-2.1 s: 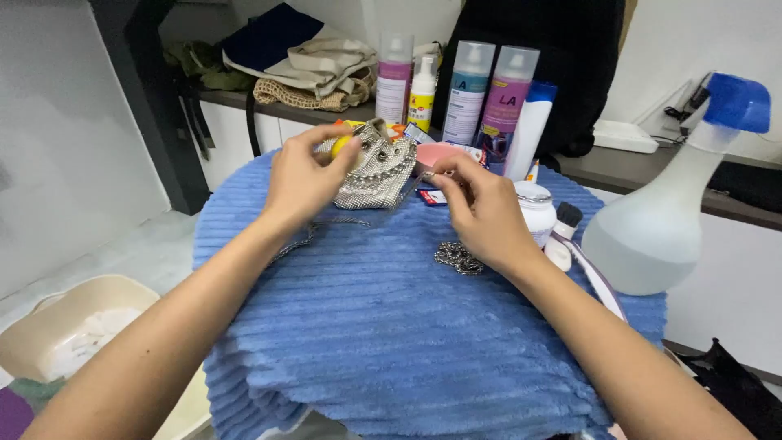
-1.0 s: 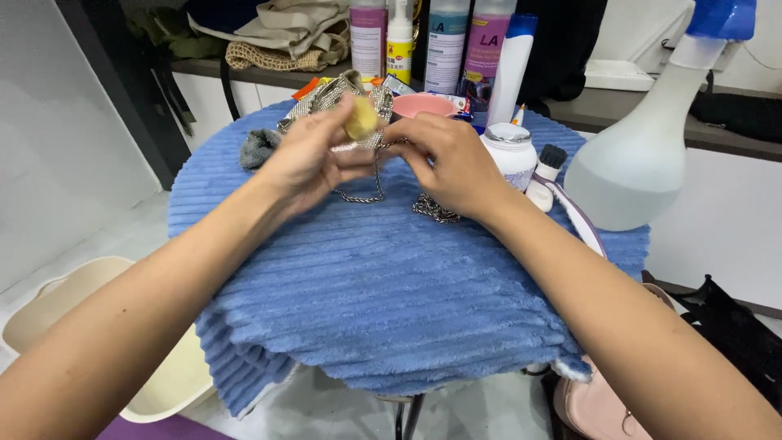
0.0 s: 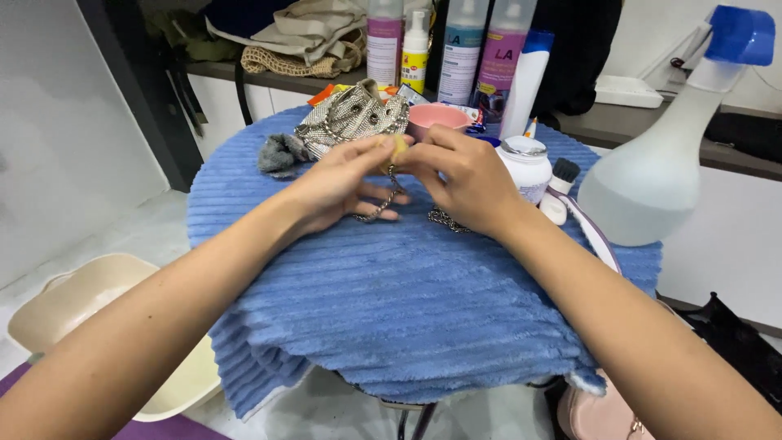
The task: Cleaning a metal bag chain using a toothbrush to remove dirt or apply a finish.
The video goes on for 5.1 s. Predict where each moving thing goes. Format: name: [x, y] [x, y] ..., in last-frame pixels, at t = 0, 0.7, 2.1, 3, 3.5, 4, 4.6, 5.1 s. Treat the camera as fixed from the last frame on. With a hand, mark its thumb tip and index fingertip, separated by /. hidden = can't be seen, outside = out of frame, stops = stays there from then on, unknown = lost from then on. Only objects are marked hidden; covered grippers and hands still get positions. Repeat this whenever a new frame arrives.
yellow lemon piece: [398, 149] [392, 161] [379, 143] [388, 157] [380, 139] [389, 166] [390, 146] [403, 155]
metal bag chain: [397, 193] [442, 215] [391, 194] [450, 212] [397, 186] [412, 167] [443, 213] [452, 210]
left hand: [397, 140]/[413, 141] [403, 151]/[419, 154] [368, 126]/[393, 121] [402, 170]/[408, 137] [388, 136]/[391, 113] [390, 141]/[412, 146] [382, 131]/[402, 124] [422, 169]/[424, 125]
right hand: [407, 160]/[401, 164] [425, 147]/[412, 160] [410, 193]/[405, 169] [423, 150]/[416, 150] [405, 166]/[397, 158] [406, 159]/[406, 156] [417, 147]/[429, 176] [428, 120]/[437, 161]

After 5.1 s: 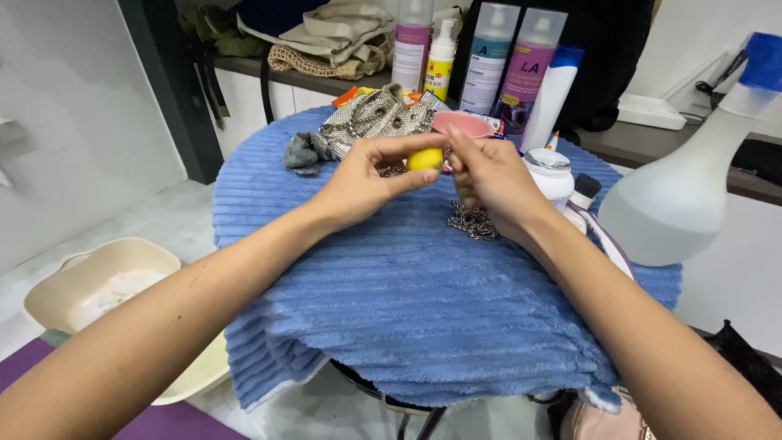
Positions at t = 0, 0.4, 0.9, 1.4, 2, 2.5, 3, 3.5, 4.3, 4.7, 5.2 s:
yellow lemon piece: [425, 160] [427, 163] [406, 151] [422, 154] [415, 155] [411, 153] [412, 158] [408, 155] [374, 128] [387, 132] [412, 160]
left hand: [443, 175]/[448, 131] [442, 180]/[449, 140] [416, 146]/[420, 121] [434, 164]/[435, 130] [427, 163]/[429, 130] [423, 153]/[424, 127] [429, 170]/[433, 133] [424, 164]/[425, 131] [376, 112]/[384, 100] [389, 118]/[394, 108] [417, 138]/[436, 148]
right hand: [451, 127]/[458, 168] [459, 122]/[463, 166] [438, 160]/[434, 178] [435, 166]/[431, 184] [473, 123]/[463, 148] [429, 189]/[429, 181] [428, 181]/[419, 180] [441, 156]/[434, 157] [543, 82]/[532, 89] [453, 136]/[447, 124] [423, 165]/[417, 148]

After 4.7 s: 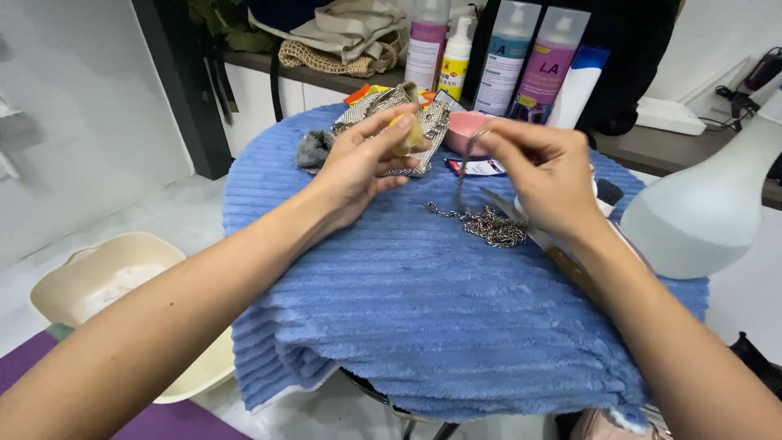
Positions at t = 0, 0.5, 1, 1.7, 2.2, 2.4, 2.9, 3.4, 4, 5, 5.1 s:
yellow lemon piece: [407, 131] [431, 160] [431, 174] [442, 175] [434, 156] [440, 161] [419, 162] [423, 150] [434, 161] [425, 161] [424, 163]
metal bag chain: [486, 221] [475, 224] [487, 221] [484, 221] [480, 221] [481, 223] [489, 221] [465, 223] [492, 224] [483, 226] [485, 225]
left hand: [410, 117]/[414, 107] [438, 137]/[455, 148] [438, 142]/[460, 164] [451, 165]/[469, 161] [436, 140]/[453, 132] [441, 145]/[461, 136] [432, 151]/[440, 146] [439, 137]/[447, 131] [455, 169]/[460, 134] [438, 145]/[449, 151] [437, 146]/[447, 151]
right hand: [476, 137]/[471, 124] [444, 166]/[439, 149] [466, 134]/[459, 125] [494, 131]/[493, 175] [467, 137]/[483, 199] [468, 137]/[485, 203] [534, 108]/[529, 178] [427, 206]/[437, 153] [478, 144]/[467, 158] [448, 171]/[445, 163] [458, 162]/[454, 157]

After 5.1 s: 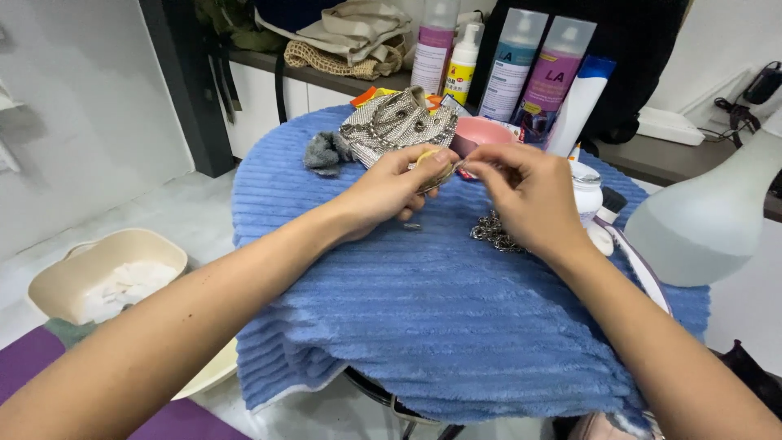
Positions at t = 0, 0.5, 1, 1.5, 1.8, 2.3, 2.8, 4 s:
yellow lemon piece: [434, 167] [441, 162] [438, 175] [451, 171] [442, 166] [437, 150] [430, 164] [432, 184]
metal bag chain: [492, 230] [490, 235] [503, 232] [503, 237] [509, 233] [490, 239] [505, 237] [520, 238]
left hand: [448, 151]/[456, 156] [447, 145]/[465, 141] [450, 159]/[462, 160] [465, 166]/[477, 159] [456, 164]/[465, 160] [449, 148]/[463, 135] [446, 167]/[452, 155] [454, 167]/[451, 185]
right hand: [467, 168]/[464, 162] [461, 173]/[452, 174] [515, 134]/[502, 167] [473, 149]/[487, 198] [524, 124]/[513, 171] [439, 207]/[455, 157] [464, 172]/[458, 166] [488, 148]/[489, 143]

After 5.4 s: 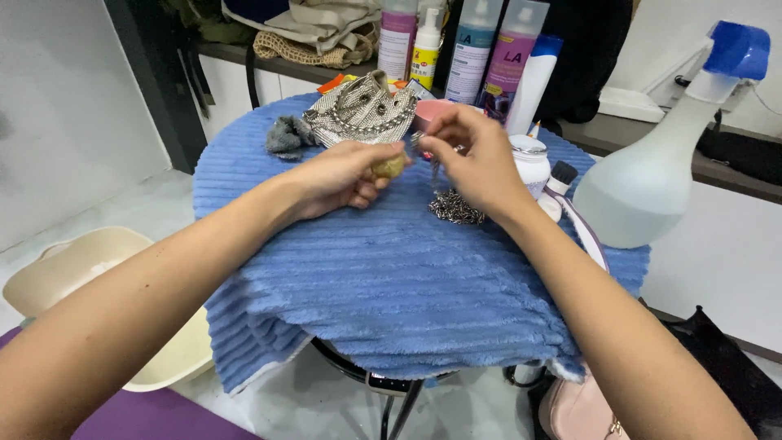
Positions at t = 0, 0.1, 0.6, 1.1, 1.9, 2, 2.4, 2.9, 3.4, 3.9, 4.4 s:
yellow lemon piece: [390, 165] [384, 149] [390, 150] [374, 132] [300, 101] [302, 102] [329, 116] [338, 136] [360, 143] [454, 113] [445, 111]
metal bag chain: [455, 204] [447, 203] [439, 205] [451, 199] [439, 209] stops
left hand: [411, 141]/[404, 169] [393, 129]/[400, 135] [409, 153]/[413, 136] [391, 133]/[392, 126] [297, 81]/[300, 80] [298, 78]/[304, 79] [313, 94]/[328, 88] [314, 111]/[332, 106] [329, 109]/[371, 113] [469, 81]/[459, 95] [458, 129]/[448, 117]
right hand: [415, 141]/[422, 131] [418, 145]/[413, 135] [410, 144]/[402, 144] [445, 115]/[438, 114] [431, 154]/[422, 144] [427, 161]/[416, 150] [409, 137]/[405, 124] [403, 90]/[400, 90] [429, 98]/[424, 100] [528, 64]/[530, 61] [495, 54]/[503, 46]

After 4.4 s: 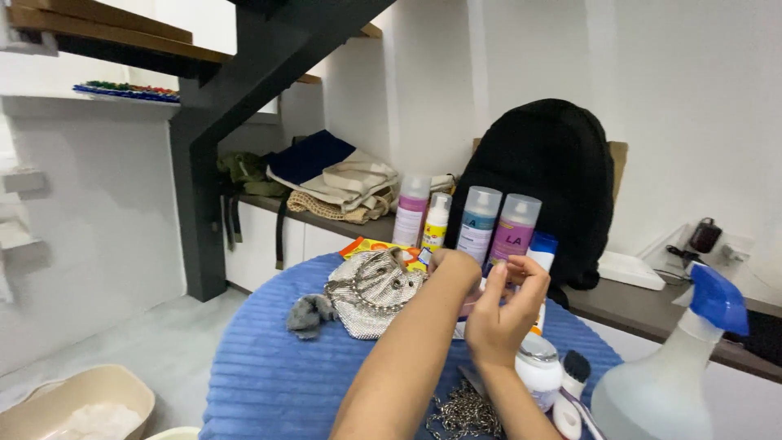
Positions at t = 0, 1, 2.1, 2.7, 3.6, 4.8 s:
yellow lemon piece: [458, 289] [438, 299] stops
metal bag chain: [466, 413] [474, 421] [413, 409] [415, 411] [436, 416] [424, 407]
small gray cloth: [309, 314] [346, 315] [391, 353] [377, 371] [388, 356] [384, 349]
left hand: [472, 298]/[461, 282] [370, 280]/[358, 308] [397, 319]/[410, 304] [391, 321]/[406, 327] [404, 326]/[400, 332] [394, 328]/[409, 308]
right hand: [507, 266]/[513, 259] [433, 402]/[437, 396] [391, 309]/[385, 305] [388, 308]/[390, 308] [404, 300]/[422, 295] [397, 341]/[400, 329]

